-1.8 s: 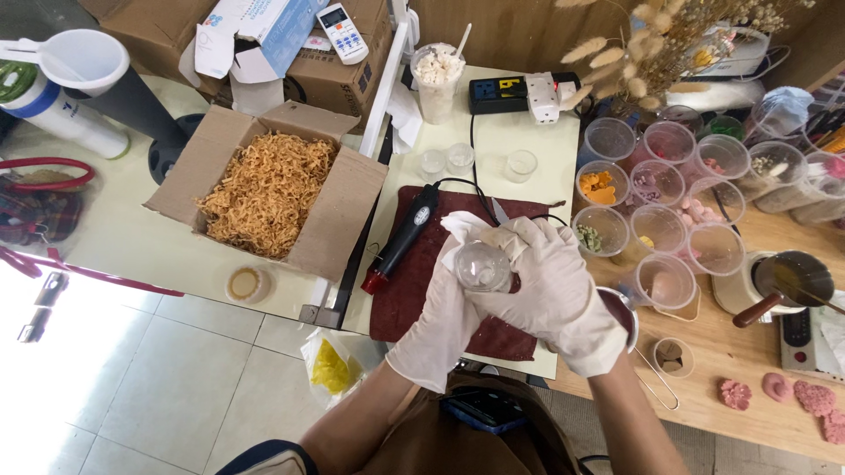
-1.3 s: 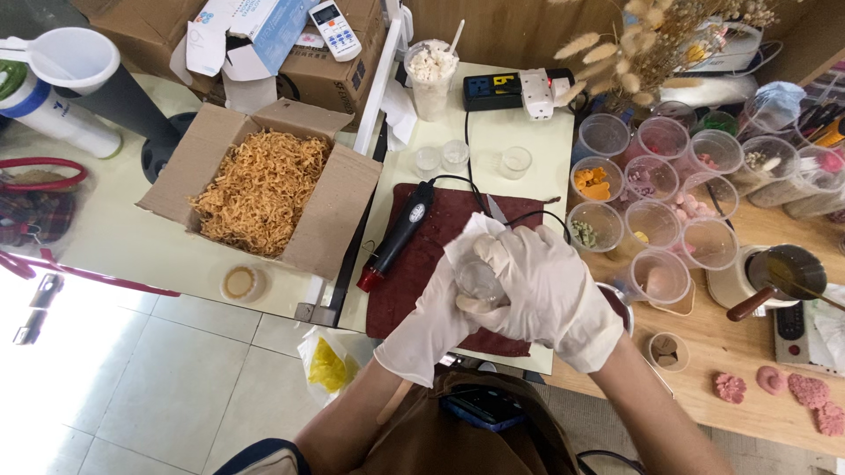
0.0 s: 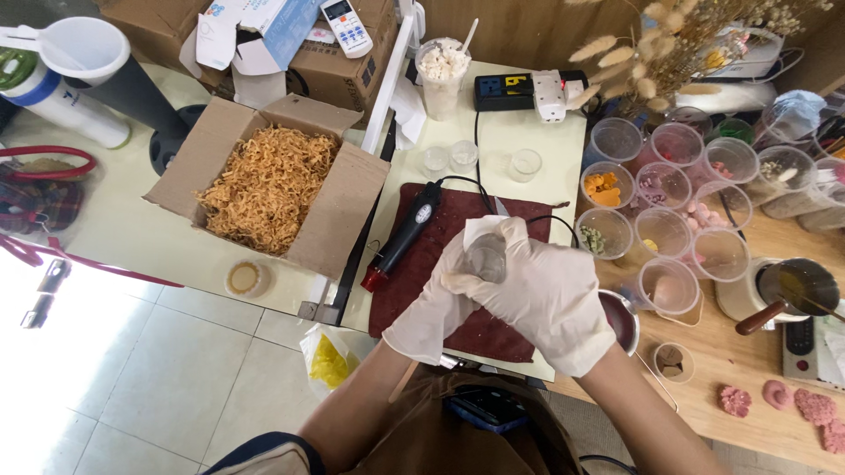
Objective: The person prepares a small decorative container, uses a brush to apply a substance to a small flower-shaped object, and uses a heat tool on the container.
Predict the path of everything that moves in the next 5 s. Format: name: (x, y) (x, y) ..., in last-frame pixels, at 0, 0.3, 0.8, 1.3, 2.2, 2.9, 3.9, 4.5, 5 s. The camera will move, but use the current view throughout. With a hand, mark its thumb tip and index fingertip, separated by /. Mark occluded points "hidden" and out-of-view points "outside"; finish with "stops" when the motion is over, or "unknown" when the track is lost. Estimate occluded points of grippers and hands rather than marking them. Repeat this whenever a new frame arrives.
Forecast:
small clear glass cup: (485, 259) (483, 257) (502, 251) (489, 259) (509, 272) hidden hidden (491, 248) hidden
white paper tissue: (478, 231) (470, 227) (493, 221) (473, 241) (501, 275) (508, 265) (501, 259) (481, 240) (480, 241)
left hand: (485, 252)/(502, 234) (469, 230)/(492, 223) (467, 223)/(504, 222) (447, 236)/(478, 234) (505, 297)/(498, 226) (535, 301)/(512, 229) (531, 288)/(497, 221) (511, 262)/(479, 205) (511, 266)/(487, 209)
right hand: (451, 276)/(501, 229) (473, 292)/(480, 232) (471, 272)/(507, 219) (505, 259)/(515, 234) (533, 243)/(515, 220) (522, 251)/(496, 229) (523, 242)/(494, 220) (515, 267)/(488, 226) (518, 240)/(495, 229)

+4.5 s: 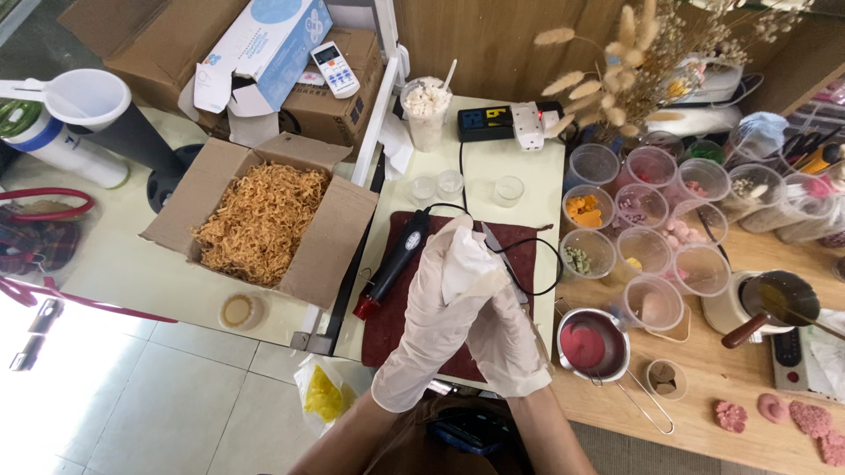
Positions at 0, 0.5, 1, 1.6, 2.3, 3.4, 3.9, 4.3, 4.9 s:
small clear glass cup: (478, 270) hidden hidden hidden hidden (507, 283) (494, 309) (486, 318) (485, 301)
white paper tissue: (467, 263) (467, 264) (448, 261) (493, 277) (513, 280) (451, 242) (500, 288) (483, 307) (483, 286)
left hand: (496, 282)/(465, 230) (496, 286)/(473, 234) (468, 275)/(446, 231) (515, 303)/(476, 226) (517, 317)/(500, 253) (439, 254)/(439, 235) (475, 276)/(484, 245) (472, 299)/(481, 283) (480, 274)/(475, 264)
right hand: (501, 287)/(477, 251) (504, 263)/(483, 253) (457, 292)/(467, 247) (513, 267)/(479, 252) (523, 275)/(497, 253) (538, 247)/(481, 276) (532, 255)/(488, 255) (463, 293)/(455, 301) (509, 256)/(478, 278)

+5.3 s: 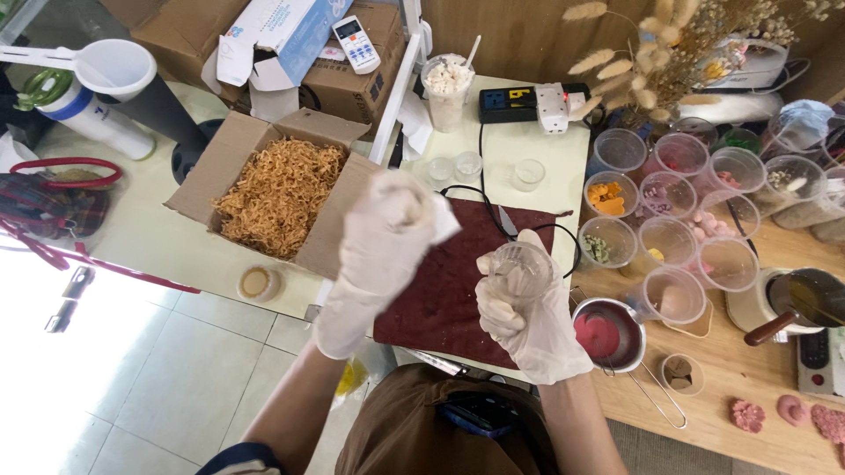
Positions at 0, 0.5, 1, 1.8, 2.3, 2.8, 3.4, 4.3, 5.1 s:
small clear glass cup: (519, 273) (509, 281) (478, 269) (496, 272) (494, 270) (489, 262) (491, 280) (477, 273) (482, 256)
white paper tissue: (436, 218) (483, 259) (472, 243) (486, 245) (483, 240) (473, 237) (485, 252) (462, 245) (467, 230)
left hand: (430, 204)/(417, 222) (474, 264)/(490, 249) (475, 254)/(475, 238) (487, 256)/(489, 236) (486, 247)/(485, 231) (479, 249)/(480, 235) (486, 260)/(488, 245) (466, 252)/(465, 242) (476, 238)/(472, 228)
right hand: (529, 233)/(489, 272) (519, 236)/(488, 275) (514, 236)/(455, 261) (509, 222)/(477, 260) (528, 223)/(469, 243) (537, 233)/(469, 235) (510, 225)/(462, 262) (505, 230)/(448, 250) (523, 220)/(451, 233)

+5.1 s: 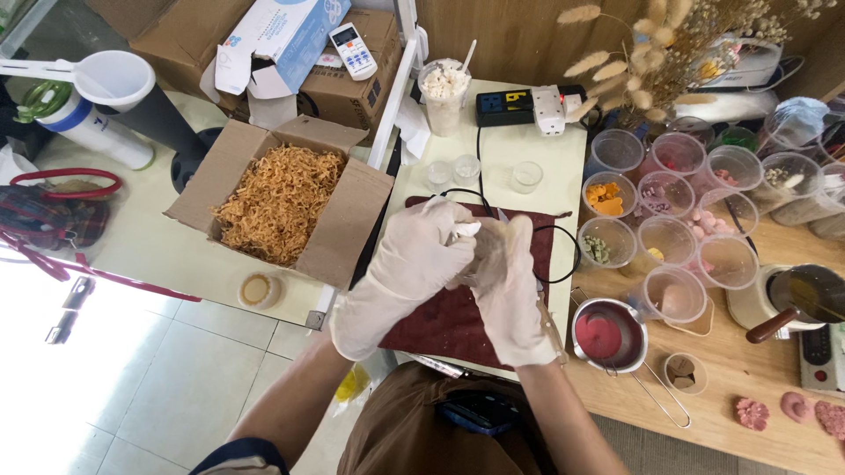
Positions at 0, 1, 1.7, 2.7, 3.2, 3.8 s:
small clear glass cup: (481, 256) (492, 270) (497, 278) (509, 281) (563, 203) (561, 163)
white paper tissue: (465, 231) (485, 243) (493, 248) (440, 183) (414, 273) (428, 272)
left hand: (474, 239)/(470, 228) (487, 249)/(484, 233) (493, 256)/(497, 240) (432, 180)/(445, 170) (390, 274)/(403, 267) (410, 269)/(424, 267)
right hand: (520, 220)/(450, 234) (510, 222)/(466, 260) (515, 223)/(471, 253) (544, 226)/(477, 269) (541, 215)/(566, 188) (545, 173)/(576, 141)

